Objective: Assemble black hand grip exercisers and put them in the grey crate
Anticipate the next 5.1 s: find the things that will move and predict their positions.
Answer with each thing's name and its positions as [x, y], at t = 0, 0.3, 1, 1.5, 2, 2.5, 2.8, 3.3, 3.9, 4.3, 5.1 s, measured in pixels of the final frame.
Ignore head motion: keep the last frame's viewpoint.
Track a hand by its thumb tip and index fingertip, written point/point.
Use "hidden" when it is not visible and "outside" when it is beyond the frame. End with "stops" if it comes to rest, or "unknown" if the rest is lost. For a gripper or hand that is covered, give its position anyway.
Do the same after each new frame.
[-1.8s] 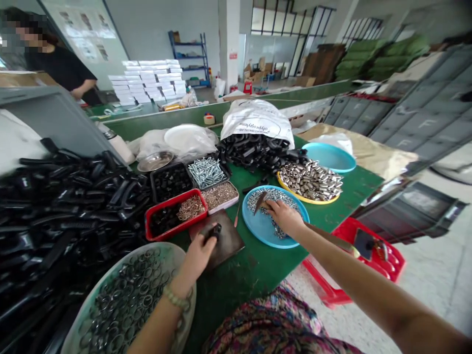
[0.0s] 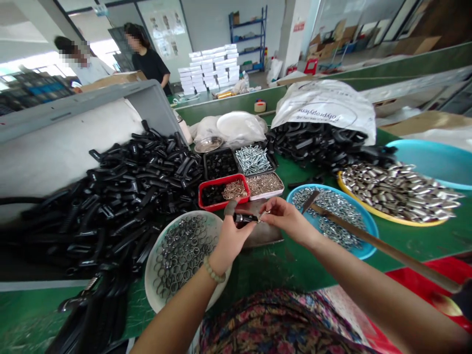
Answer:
wooden-handled hammer: [343, 224] [343, 224] [343, 224] [343, 224] [343, 224] [343, 224] [343, 224] [343, 224] [343, 224] [343, 224] [351, 229]
black grip handle with adjusting knob: [244, 218] [245, 219] [263, 223] [257, 220] [260, 239] [243, 248] [249, 254] [228, 219] [250, 228] stops
silver metal spring sleeve: [260, 216] [253, 213] [259, 204] [260, 210] [255, 207] [252, 216] [254, 219] [258, 219] [261, 220] stops
curved black grip handle: hidden hidden hidden [350, 134] [329, 175] [293, 249] [287, 256] [247, 215] [244, 215] [244, 215] [255, 213]
left hand: [256, 221]/[241, 198] [257, 223]/[243, 198] [266, 214]/[263, 210] [268, 217]/[264, 215] [259, 211]/[257, 216] [256, 224]/[249, 229] [259, 222]/[253, 229] [251, 229]/[254, 224] [230, 187]/[232, 186] [228, 183]/[231, 184] [249, 218]/[251, 215]
right hand: [261, 217]/[267, 211] [255, 210]/[257, 210] [269, 203]/[262, 198] [350, 132]/[351, 132] unknown

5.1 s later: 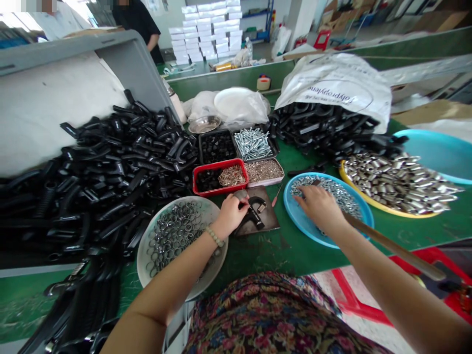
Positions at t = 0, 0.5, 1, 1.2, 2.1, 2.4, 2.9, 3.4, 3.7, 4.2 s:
wooden-handled hammer: [350, 220] [299, 195] [251, 201] [300, 188] [340, 213] stops
silver metal spring sleeve: [260, 208] [260, 208] [256, 209] [260, 207] [256, 203] stops
curved black grip handle: [252, 201] [252, 201] [242, 204] [250, 201] [261, 225] stops
left hand: [246, 206]/[248, 203] [251, 213]/[249, 211] [247, 221]/[243, 200] [246, 224]/[250, 213] [259, 164]/[257, 169] [259, 163]/[258, 165] [244, 196]/[245, 196] [247, 205]/[247, 207] [250, 208]/[249, 209] [250, 211]/[249, 210]
right hand: [293, 197]/[296, 191] [298, 203]/[298, 199] [265, 206]/[262, 206] [299, 197]/[300, 194] [266, 171]/[263, 171] [263, 190]/[261, 191] [258, 197]/[256, 199] [258, 197]/[257, 199] [260, 198]/[258, 200] [265, 200]/[259, 194]

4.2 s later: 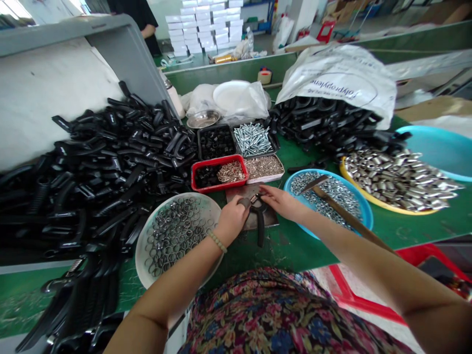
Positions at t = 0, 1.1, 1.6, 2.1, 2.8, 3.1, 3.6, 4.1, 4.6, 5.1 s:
wooden-handled hammer: [342, 211] [294, 191] [267, 183] [283, 195] [299, 192] [293, 194] [295, 200] [283, 199] [295, 193] [345, 222]
curved black grip handle: [260, 222] [263, 222] [260, 220] [263, 221] [263, 221] [263, 221] [263, 221] [263, 222] [262, 218] [262, 211]
left hand: [250, 207]/[249, 207] [252, 220]/[253, 212] [249, 220]/[251, 218] [244, 194]/[240, 189] [258, 160]/[257, 163] [254, 200]/[254, 198] [256, 209]/[256, 207] [248, 228]/[247, 212] [218, 190]/[216, 188] [210, 171]/[212, 168]
right hand: [266, 196]/[260, 191] [300, 205]/[296, 193] [276, 200]/[269, 187] [278, 211]/[272, 195] [299, 209]/[296, 196] [295, 212]/[291, 198] [295, 217]/[290, 204] [282, 220]/[276, 201] [303, 209]/[301, 192] [262, 213]/[268, 213]

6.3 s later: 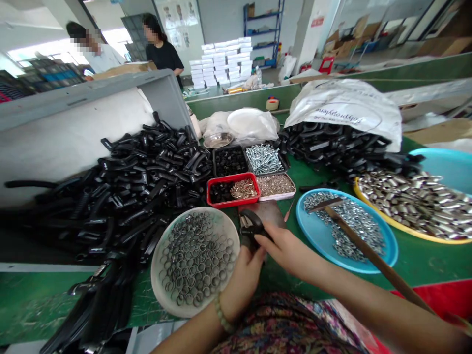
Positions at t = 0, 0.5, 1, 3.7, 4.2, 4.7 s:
black grip handle with adjusting knob: [249, 228] [55, 302] hidden hidden hidden hidden
curved black grip handle: [258, 227] [67, 309] hidden hidden hidden hidden
bunch of black hand grip exercisers: [103, 295] [103, 295] [94, 307] hidden hidden hidden
left hand: [259, 247]/[262, 241] [52, 306]/[47, 320] [82, 307]/[76, 311] unknown

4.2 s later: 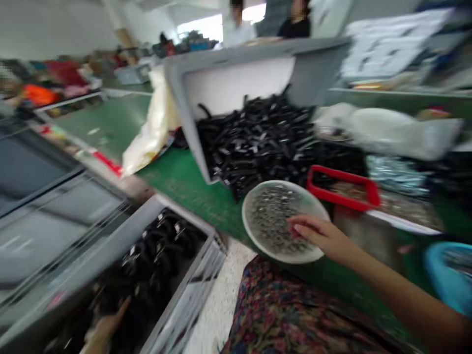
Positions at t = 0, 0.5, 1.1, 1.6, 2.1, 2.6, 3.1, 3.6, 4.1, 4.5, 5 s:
silver bolt: hidden hidden hidden [440, 173] [428, 198] [423, 252] [405, 253] [388, 253] outside outside outside
small black knob: hidden hidden hidden hidden [412, 195] [417, 251] [369, 250] [396, 269] outside outside outside
right hand: [297, 226]/[290, 222] [394, 171]/[388, 174] [395, 169]/[396, 169] [436, 172]/[431, 173] [427, 202]/[423, 199] [429, 245]/[411, 247] [390, 260]/[377, 254] [404, 279]/[388, 267] outside outside outside

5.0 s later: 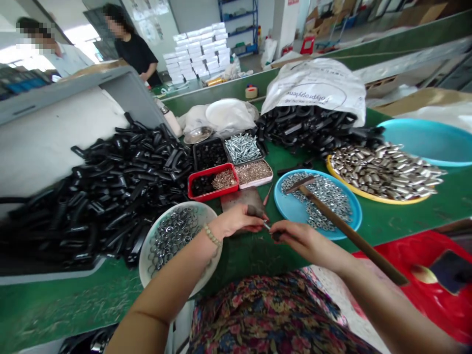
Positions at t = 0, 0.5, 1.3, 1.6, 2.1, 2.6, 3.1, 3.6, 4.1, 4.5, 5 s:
silver bolt: [267, 227] [248, 224] [245, 224] [243, 220] [248, 213] [241, 203] [242, 211] hidden hidden hidden hidden
small black knob: [276, 235] [255, 229] [253, 229] [255, 226] [256, 220] [248, 211] [248, 217] [248, 234] [250, 232] [245, 231] hidden
black grip handle with socket: hidden hidden hidden hidden [164, 166] [140, 174] [228, 212] [232, 219] [233, 227] [230, 227] [241, 207]
small silver nut: [264, 223] [245, 222] [241, 223] [240, 218] [245, 210] [238, 200] hidden hidden hidden hidden hidden
left hand: [267, 222]/[268, 219] [243, 220]/[247, 214] [238, 226]/[239, 226] [226, 213]/[241, 211] [176, 173]/[177, 168] [143, 169]/[138, 160] [237, 208]/[230, 203] [244, 226]/[239, 215] [248, 235]/[239, 217] [242, 230]/[239, 214] [244, 222]/[245, 204]
right hand: [280, 236]/[270, 233] [259, 230]/[254, 226] [252, 229]/[250, 225] [255, 225]/[253, 220] [258, 219]/[256, 216] [253, 212]/[249, 208] [253, 221]/[244, 214] [253, 240]/[245, 238] [251, 234]/[251, 224] [243, 232]/[246, 223] [226, 179]/[227, 181]

